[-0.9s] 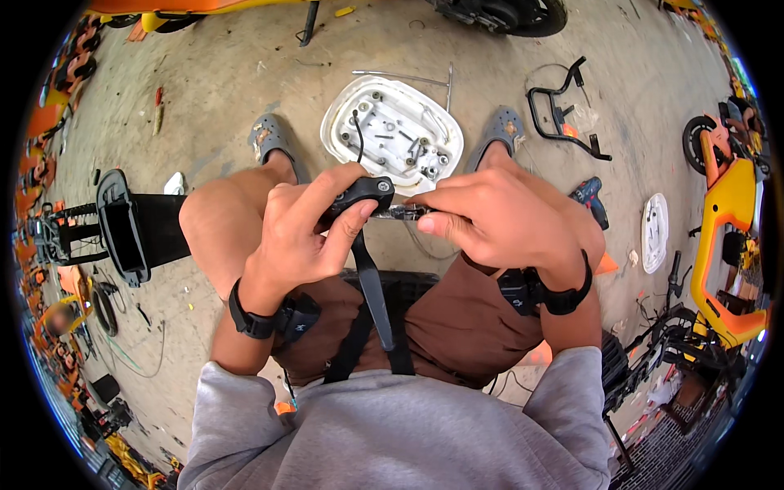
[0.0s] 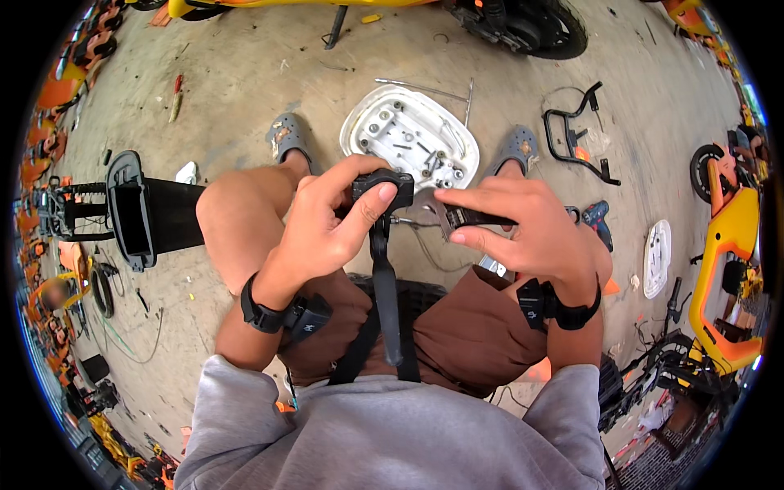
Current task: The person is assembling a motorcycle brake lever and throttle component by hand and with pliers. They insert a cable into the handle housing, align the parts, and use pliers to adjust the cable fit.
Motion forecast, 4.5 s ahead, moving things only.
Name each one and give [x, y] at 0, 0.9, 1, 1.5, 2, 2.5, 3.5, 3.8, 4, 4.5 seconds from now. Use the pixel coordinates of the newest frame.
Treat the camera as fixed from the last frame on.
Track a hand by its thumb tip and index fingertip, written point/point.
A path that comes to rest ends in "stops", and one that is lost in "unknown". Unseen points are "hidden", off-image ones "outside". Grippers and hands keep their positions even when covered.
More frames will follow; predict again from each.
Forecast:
black brake lever assembly: [381, 230] [366, 213] [367, 216] [364, 216] [356, 207] [357, 210] [361, 214] stops
adjustable wrench with black handle: [463, 217] [445, 211] [447, 212] [446, 212] [433, 209] [444, 211] [442, 221] [445, 223] [446, 217] [438, 214]
left hand: [387, 191]/[383, 176] [364, 176]/[360, 158] [366, 180]/[362, 160] [365, 179]/[361, 160] [347, 155]/[354, 154] [350, 161]/[353, 157] [357, 186]/[352, 160] [360, 180]/[356, 159] stops
right hand: [459, 239]/[446, 198] [435, 237]/[430, 176] [435, 240]/[429, 177] [433, 239]/[426, 178] [428, 230]/[424, 186] [428, 234]/[431, 171] [416, 243]/[417, 178] [418, 245]/[419, 175] [421, 233]/[420, 179] [430, 219]/[416, 174]

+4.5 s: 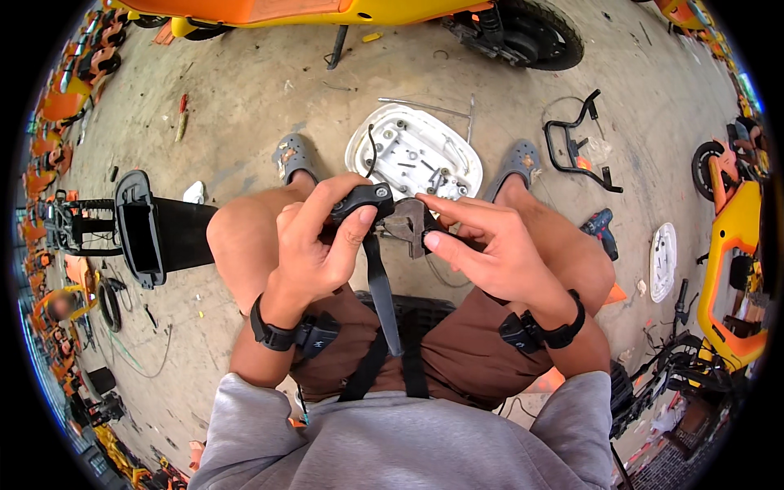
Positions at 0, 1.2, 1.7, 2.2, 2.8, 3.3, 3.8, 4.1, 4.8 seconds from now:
black brake lever assembly: [370, 239] [377, 246] [376, 253] [380, 255] [378, 252] [385, 277] [387, 286] [379, 276] [380, 263]
adjustable wrench with black handle: [443, 234] [449, 237] [437, 236] [442, 235] [438, 244] [436, 258] [458, 270] [452, 262] [437, 248]
left hand: [370, 204]/[363, 184] [378, 210]/[373, 189] [381, 218]/[378, 195] [387, 219]/[382, 196] [381, 218]/[376, 198] [396, 243]/[397, 221] [400, 256]/[400, 235] [386, 247]/[386, 228] [380, 231]/[377, 209]
right hand: [436, 239]/[421, 195] [434, 243]/[423, 208] [430, 243]/[427, 224] [429, 244]/[428, 215] [427, 266]/[422, 224] [434, 252]/[457, 254] [447, 301]/[437, 248] [441, 287]/[425, 245] [433, 254]/[418, 235]

